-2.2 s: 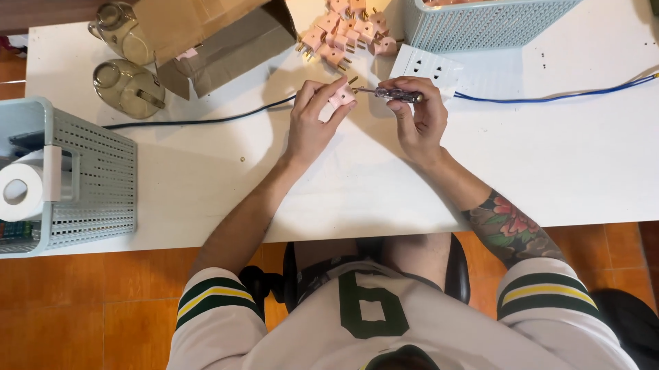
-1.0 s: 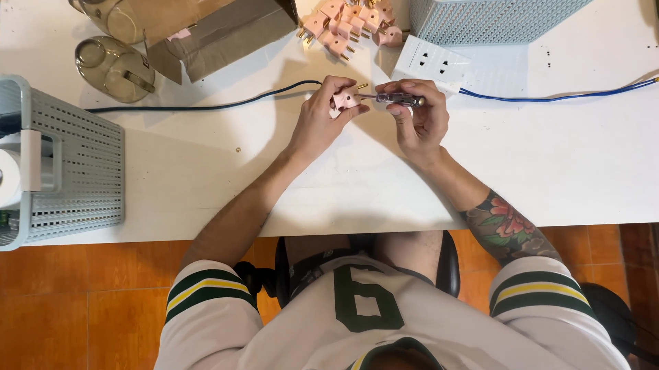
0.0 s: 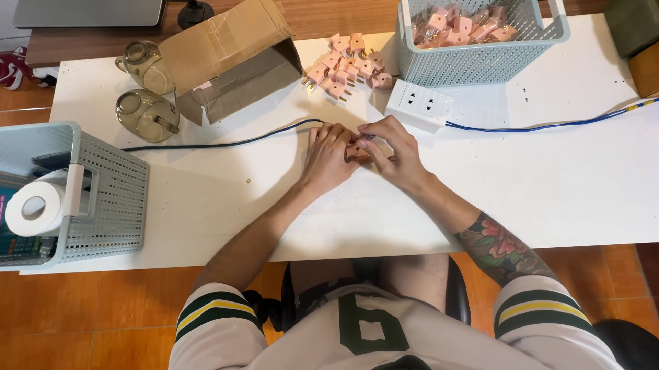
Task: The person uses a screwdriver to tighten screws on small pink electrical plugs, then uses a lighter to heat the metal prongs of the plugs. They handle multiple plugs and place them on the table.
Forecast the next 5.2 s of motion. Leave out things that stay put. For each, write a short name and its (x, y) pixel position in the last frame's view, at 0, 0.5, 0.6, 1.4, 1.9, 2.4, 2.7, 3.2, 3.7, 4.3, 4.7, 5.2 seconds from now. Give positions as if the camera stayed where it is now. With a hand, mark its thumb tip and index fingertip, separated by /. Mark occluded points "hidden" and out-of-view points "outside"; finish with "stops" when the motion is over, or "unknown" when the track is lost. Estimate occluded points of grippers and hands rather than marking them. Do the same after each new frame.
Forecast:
pink plug body with brass prongs: (356, 151) (360, 155) (360, 154) (361, 154) (351, 150) (354, 150) (354, 149) (356, 149) (356, 148) (356, 147) (361, 145) (334, 118)
clear-handled screwdriver: (366, 139) (365, 137) (366, 138) (367, 141) (365, 136) (360, 141) (361, 139) (367, 135) (367, 134) (376, 128) (407, 107) (380, 137)
left hand: (367, 160)/(354, 146) (368, 166)/(354, 153) (368, 165)/(355, 153) (360, 161)/(357, 154) (364, 157)/(356, 138) (359, 156)/(359, 137) (360, 155)/(358, 138) (363, 159)/(356, 139) (361, 160)/(358, 137) (359, 156)/(358, 135) (355, 142)/(363, 135) (321, 114)/(336, 104)
right hand: (360, 142)/(361, 128) (363, 136)/(362, 126) (364, 137)/(359, 130) (367, 138)/(362, 129) (366, 137)/(357, 124) (361, 141)/(356, 125) (361, 141)/(356, 124) (367, 136)/(358, 122) (365, 137)/(359, 122) (375, 128)/(375, 110) (409, 105)/(417, 79) (372, 139)/(367, 135)

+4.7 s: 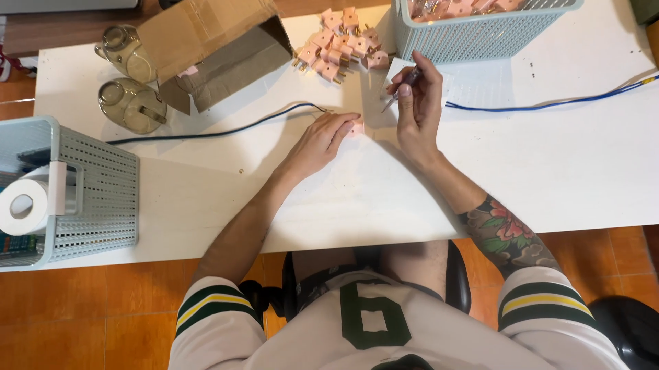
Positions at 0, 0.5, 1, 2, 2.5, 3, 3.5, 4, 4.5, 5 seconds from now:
pink plug body with brass prongs: (356, 128) (326, 101) (321, 97) (344, 111) (344, 109) (344, 107) (344, 108) (340, 114) (348, 133) (353, 136)
pink plug cover: hidden hidden hidden (346, 109) (346, 109) (346, 106) (355, 101) (368, 98) (368, 106) (362, 102)
clear-handled screwdriver: (403, 87) (376, 119) (357, 116) (373, 121) (374, 119) (374, 116) (383, 112) (391, 104) (382, 107) (385, 97)
left hand: (349, 126)/(358, 118) (312, 97)/(328, 85) (307, 93)/(317, 85) (349, 119)/(346, 98) (350, 120)/(345, 94) (349, 119)/(341, 93) (339, 112)/(342, 99) (331, 110)/(331, 92) (347, 130)/(350, 121) (350, 134)/(365, 114)
right hand: (405, 85)/(413, 55) (368, 122)/(362, 118) (349, 117)/(351, 112) (348, 124)/(351, 103) (346, 123)/(349, 101) (344, 121)/(351, 100) (356, 108)/(356, 96) (377, 100)/(377, 84) (371, 105)/(373, 102) (375, 98)/(377, 85)

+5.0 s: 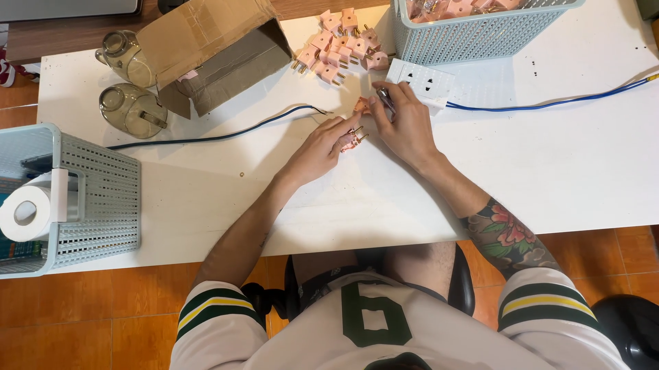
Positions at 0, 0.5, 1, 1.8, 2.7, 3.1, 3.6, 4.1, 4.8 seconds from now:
clear-handled screwdriver: (385, 99) (397, 86) (375, 107) (369, 116) (357, 122) (363, 120) stops
left hand: (350, 135)/(365, 116) (366, 154)/(361, 132) (361, 143)/(353, 131) (360, 146)/(354, 130) (361, 145)/(350, 135) stops
right hand: (375, 100)/(377, 86) (385, 88)/(390, 69) (371, 107)/(376, 88) (356, 128)/(366, 106) (355, 127)/(347, 112) (356, 123)/(353, 107) (362, 122)/(354, 108) (363, 120)/(363, 102) (364, 123)/(361, 106)

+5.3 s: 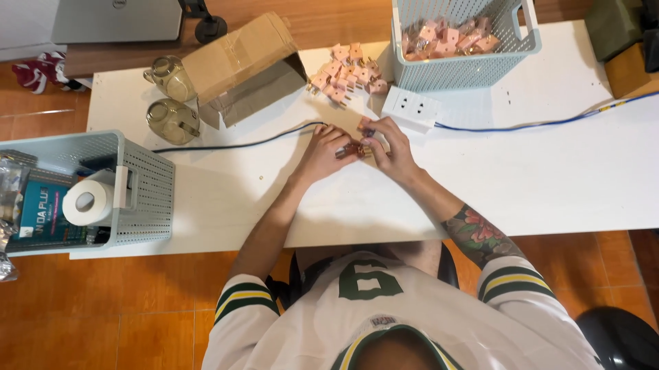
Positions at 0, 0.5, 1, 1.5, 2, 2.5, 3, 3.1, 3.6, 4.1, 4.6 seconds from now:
clear-handled screwdriver: (368, 134) (366, 139) (366, 135) (365, 134) (366, 133) (366, 133) (367, 132) (366, 134) (386, 119) (407, 109) (394, 114)
left hand: (361, 157)/(355, 145) (362, 157)/(355, 147) (362, 155)/(354, 146) (361, 154)/(355, 145) (362, 153)/(357, 143) (362, 151)/(357, 140) (361, 151)/(356, 140) (361, 151)/(356, 140) (352, 144)/(350, 132) stops
right hand: (364, 137)/(363, 121) (365, 139)/(357, 127) (366, 134)/(360, 123) (362, 136)/(357, 124) (366, 134)/(357, 121) (362, 136)/(357, 121) (362, 136)/(358, 117) (363, 136)/(357, 118) (387, 119)/(392, 100) (405, 107)/(413, 90) (392, 114)/(399, 95)

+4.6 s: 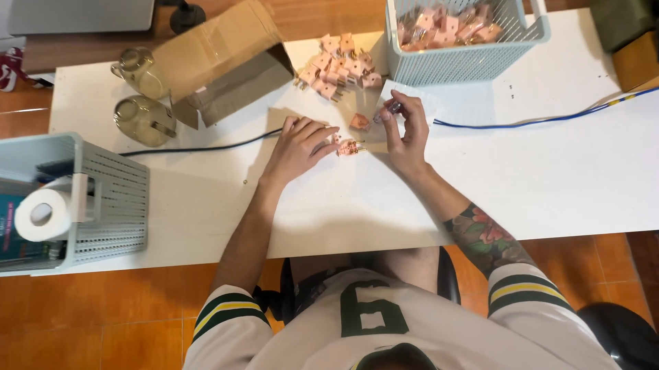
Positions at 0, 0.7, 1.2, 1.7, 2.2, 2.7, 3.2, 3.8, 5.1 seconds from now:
clear-handled screwdriver: (388, 110) (388, 110) (403, 110) (402, 106) (403, 104) (397, 101) (383, 110) (360, 111) (357, 110)
left hand: (339, 145)/(337, 130) (337, 142)/(336, 129) (324, 133)/(323, 122) (336, 133)/(336, 124) (328, 133)/(326, 120) (317, 134)/(315, 116) (315, 129)/(317, 119) (329, 144)/(314, 133) (344, 162)/(329, 144)
right hand: (386, 110)/(394, 88) (385, 109)/(392, 88) (403, 108)/(411, 88) (401, 105)/(409, 88) (396, 109)/(407, 85) (392, 103)/(407, 83) (381, 108)/(393, 108) (368, 120)/(370, 120) (351, 149)/(358, 137)

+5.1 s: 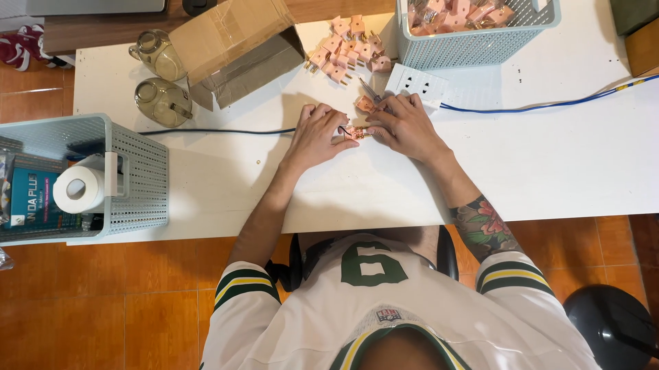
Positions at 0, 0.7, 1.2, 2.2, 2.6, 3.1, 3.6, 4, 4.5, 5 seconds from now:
left hand: (358, 145)/(344, 127) (348, 127)/(344, 134) (349, 129)/(345, 133) (347, 127)/(342, 130) (347, 127)/(344, 130) (344, 126)/(341, 128) (352, 135)/(339, 125) (354, 139)/(342, 130) (352, 140)/(344, 130) (347, 128)/(344, 129)
right hand: (364, 132)/(371, 121) (354, 131)/(359, 125) (357, 126)/(362, 123) (352, 137)/(359, 130) (357, 132)/(362, 126) (357, 128)/(362, 124) (373, 120)/(371, 111) (363, 131)/(364, 124) stops

